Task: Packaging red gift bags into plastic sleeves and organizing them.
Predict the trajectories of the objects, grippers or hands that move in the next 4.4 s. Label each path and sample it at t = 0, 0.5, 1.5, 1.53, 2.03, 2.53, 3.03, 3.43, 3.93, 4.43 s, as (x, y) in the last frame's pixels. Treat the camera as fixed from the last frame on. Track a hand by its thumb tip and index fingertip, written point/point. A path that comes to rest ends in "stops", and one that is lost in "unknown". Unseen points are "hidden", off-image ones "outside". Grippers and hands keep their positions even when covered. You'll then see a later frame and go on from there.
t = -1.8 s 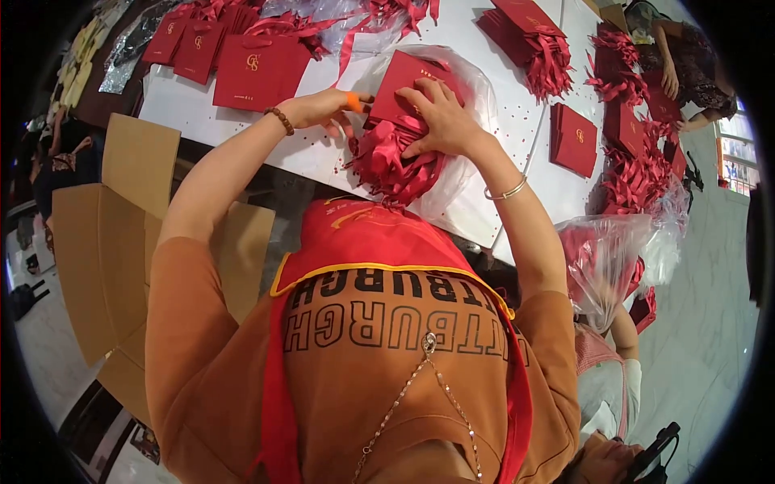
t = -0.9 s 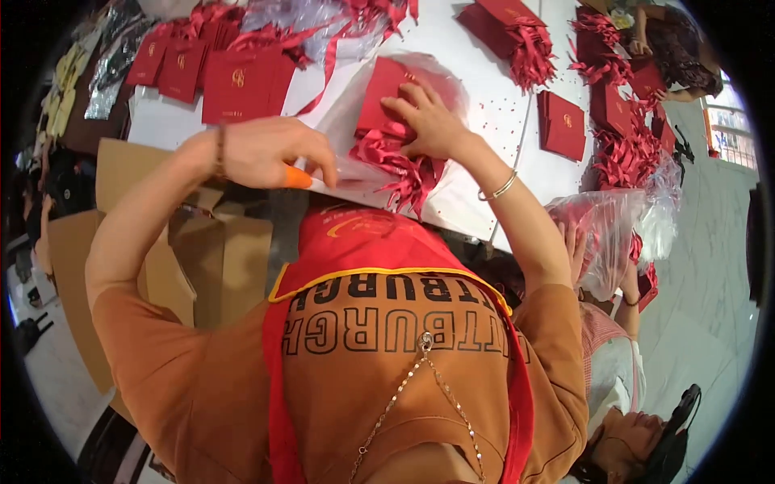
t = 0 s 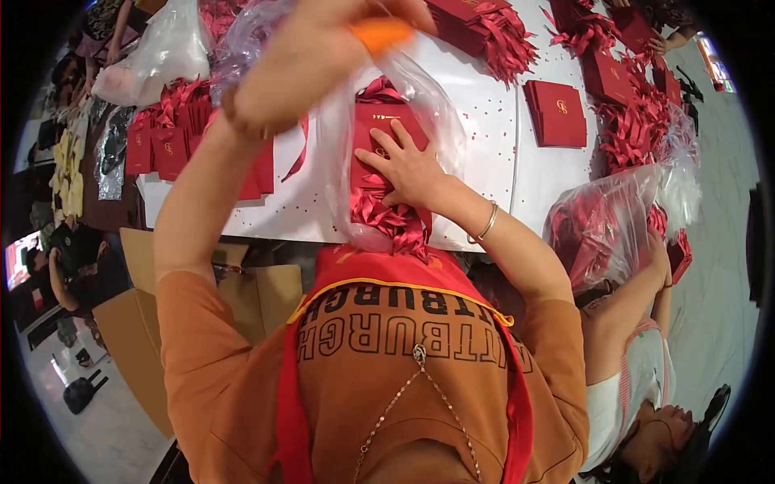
clear plastic sleeve: (394, 139) (374, 144) (405, 179) (407, 178) (396, 176) (396, 176) (396, 176) (396, 176) (390, 176) (392, 169)
stack of red gift bags: (391, 163) (380, 169) (385, 184) (385, 183) (378, 161) (381, 178) (377, 178) (372, 176) (374, 182) (377, 180)
left hand: (396, 60)/(414, 48) (367, 155)/(388, 115) (376, 185)/(379, 147) (372, 185)/(386, 136) (376, 189)/(384, 124) (384, 188)/(390, 124) (378, 137)/(372, 134) (359, 134)/(349, 132) (355, 134)/(363, 133) (362, 142)/(365, 140)
right hand: (387, 205)/(361, 154) (387, 209)/(366, 149) (440, 259)/(437, 257) (442, 260)/(439, 258) (428, 243)/(416, 238) (421, 151)/(427, 134) (401, 172)/(423, 156) (396, 168)/(393, 174) (410, 158)/(395, 154) (406, 161)/(401, 156)

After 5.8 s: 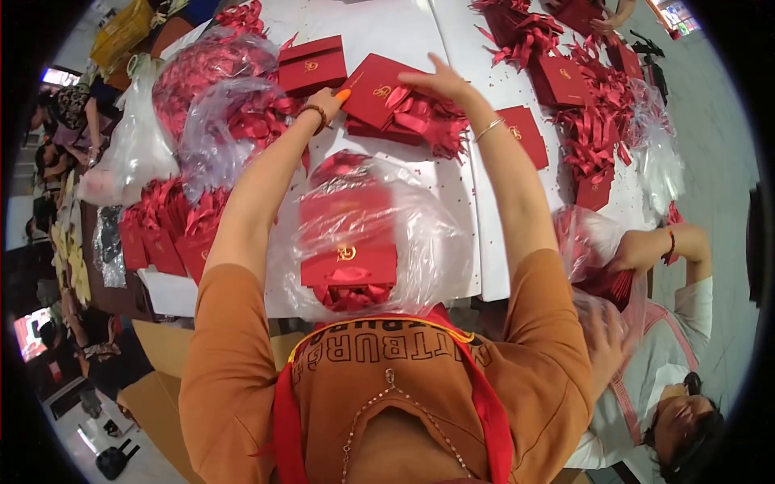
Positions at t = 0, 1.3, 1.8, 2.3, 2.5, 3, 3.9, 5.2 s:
stack of red gift bags: (387, 94) (378, 120) (377, 116) (391, 117) (395, 113) (393, 126) (366, 66) (341, 247)
left hand: (349, 92)/(336, 97) (355, 150)/(357, 132) (328, 67)/(345, 66) (379, 118)/(383, 102) (376, 112)/(380, 99) (371, 124)/(382, 112) (345, 41)/(347, 11) (254, 266)/(257, 225)
right hand: (405, 78)/(428, 61) (394, 149)/(414, 89) (397, 130)/(414, 96) (392, 138)/(418, 96) (408, 148)/(458, 89) (387, 159)/(415, 98) (439, 82)/(421, 61) (367, 171)/(323, 152)

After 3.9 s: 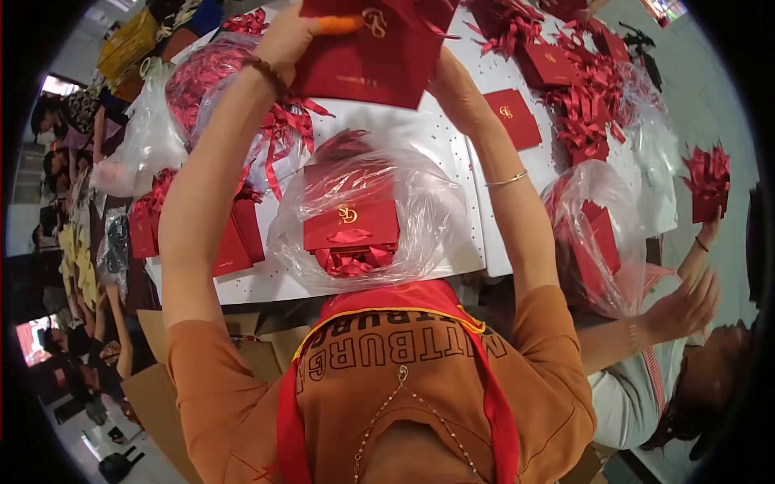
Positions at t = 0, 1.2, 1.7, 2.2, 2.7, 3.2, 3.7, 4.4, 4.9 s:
clear plastic sleeve: (366, 215) (366, 215) (396, 224) (370, 224) (375, 194) (372, 186) (366, 184) (370, 187) (386, 201)
stack of red gift bags: (373, 46) (349, 207) (347, 204) (345, 204) (345, 203) (347, 197) (351, 196) (354, 208) (357, 225)
left hand: (355, 21)/(356, 0) (265, 219)/(272, 180) (322, 203)/(325, 180) (326, 196)/(330, 187) (332, 193)/(332, 184) (337, 183)/(329, 187) (332, 191)/(331, 186) (340, 202)/(343, 189) (338, 219)/(330, 190)
right hand: (435, 56)/(421, 45) (375, 140)/(336, 121) (398, 141)/(376, 136) (396, 167)/(313, 118) (402, 181)/(390, 172) (387, 182)/(378, 170) (386, 181)/(375, 182) (378, 178)/(362, 171) (403, 132)/(389, 129)

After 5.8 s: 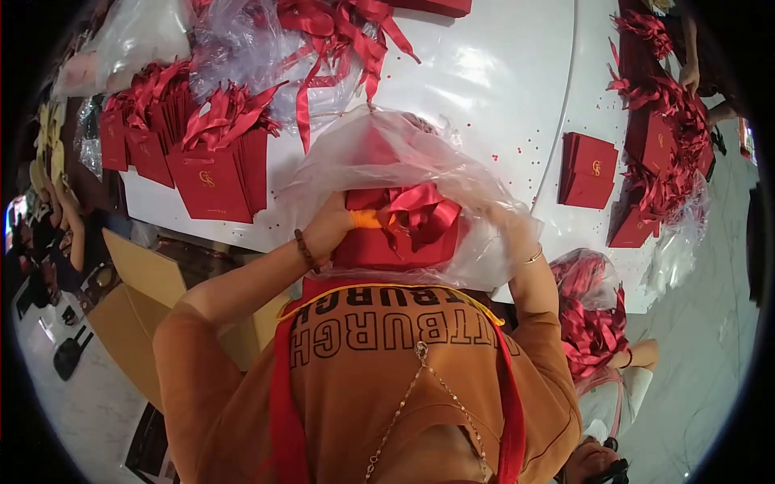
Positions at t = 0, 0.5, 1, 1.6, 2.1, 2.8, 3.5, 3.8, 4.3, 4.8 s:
clear plastic sleeve: (406, 194) (395, 195) (418, 233) (410, 271) (407, 252) (383, 288) (406, 219) (412, 199) (413, 225) (413, 225)
stack of red gift bags: (397, 226) (395, 226) (395, 214) (395, 186) (395, 186) (394, 182) (395, 204) (407, 176) (400, 209) (401, 205)
left hand: (382, 217)/(382, 180) (379, 214)/(376, 176) (372, 200)/(362, 159) (377, 175)/(381, 159) (377, 173)/(384, 163) (376, 180)/(388, 169) (384, 176)/(385, 170) (377, 163)/(375, 149) (388, 173)/(366, 159) (385, 165)/(368, 148)
right hand: (454, 181)/(440, 162) (436, 197)/(420, 159) (467, 302)/(478, 286) (414, 362)/(400, 340) (351, 320)/(352, 290) (353, 315)/(348, 288) (411, 179)/(439, 141) (444, 123)/(463, 101) (397, 220)/(383, 217) (407, 203)/(422, 177)

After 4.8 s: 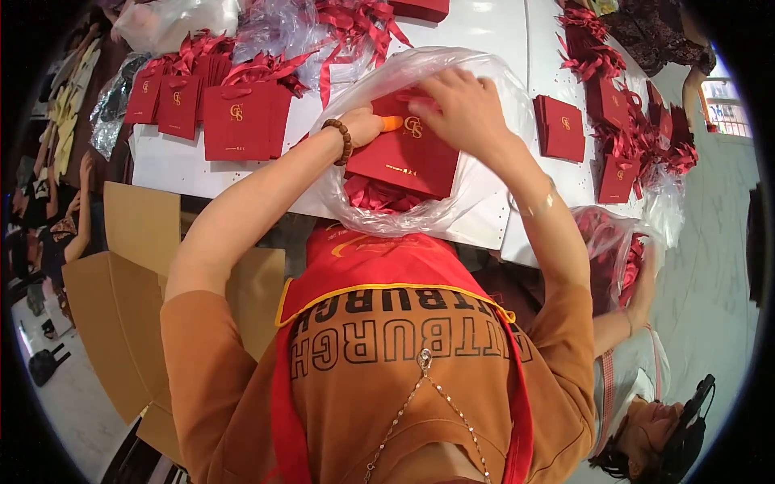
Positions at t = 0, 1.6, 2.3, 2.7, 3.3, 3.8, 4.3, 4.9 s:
clear plastic sleeve: (421, 139) (478, 131) (429, 131) stops
stack of red gift bags: (245, 120) (245, 120) (245, 120) (245, 120) (256, 122) (269, 123) (264, 127) (214, 95)
left hand: (391, 121)/(376, 116) (410, 136)/(434, 120) (406, 134)/(424, 116) (351, 127)/(365, 106) (242, 112)/(219, 117) (253, 112)/(257, 107) (261, 128)/(253, 97) (210, 108)/(214, 62)
right hand: (419, 108)/(427, 93) (570, 66)/(572, 29) (411, 173)/(413, 144) (418, 182)/(418, 147) (417, 186)/(416, 148) stops

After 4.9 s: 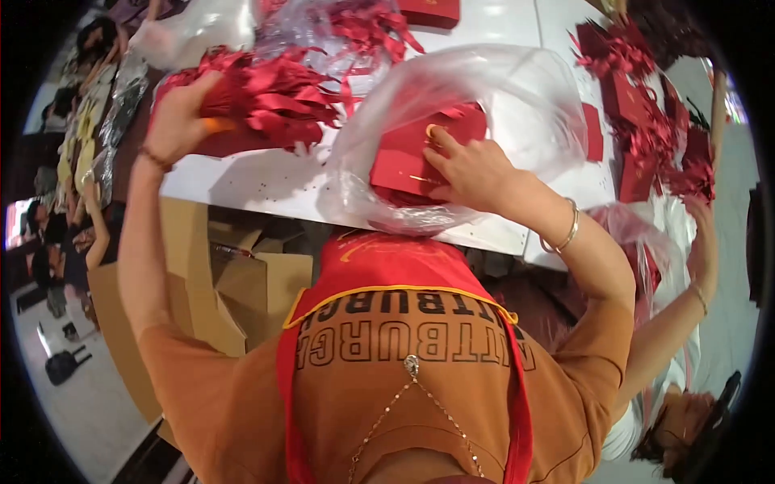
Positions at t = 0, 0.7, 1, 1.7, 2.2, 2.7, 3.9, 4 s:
clear plastic sleeve: (458, 136) (458, 136) (458, 136) (458, 136) (458, 136) (458, 136) (496, 138) (500, 137)
stack of red gift bags: (424, 151) (414, 169) (414, 169) (414, 169) (414, 169) (414, 169) hidden hidden
stack of red gift bags: (236, 111) (201, 100) (232, 155) (220, 133) (161, 106) (270, 122) (425, 137) (425, 139)
left hand: (233, 124)/(234, 80) (140, 119)/(175, 31) (232, 140)/(271, 52) (93, 137)/(69, 110) (49, 152)/(82, 73) (141, 149)/(174, 79) (405, 107)/(409, 88) (405, 111)/(407, 92)
right hand: (436, 196)/(432, 152) (345, 218)/outside (245, 182)/outside (261, 14)/outside unknown

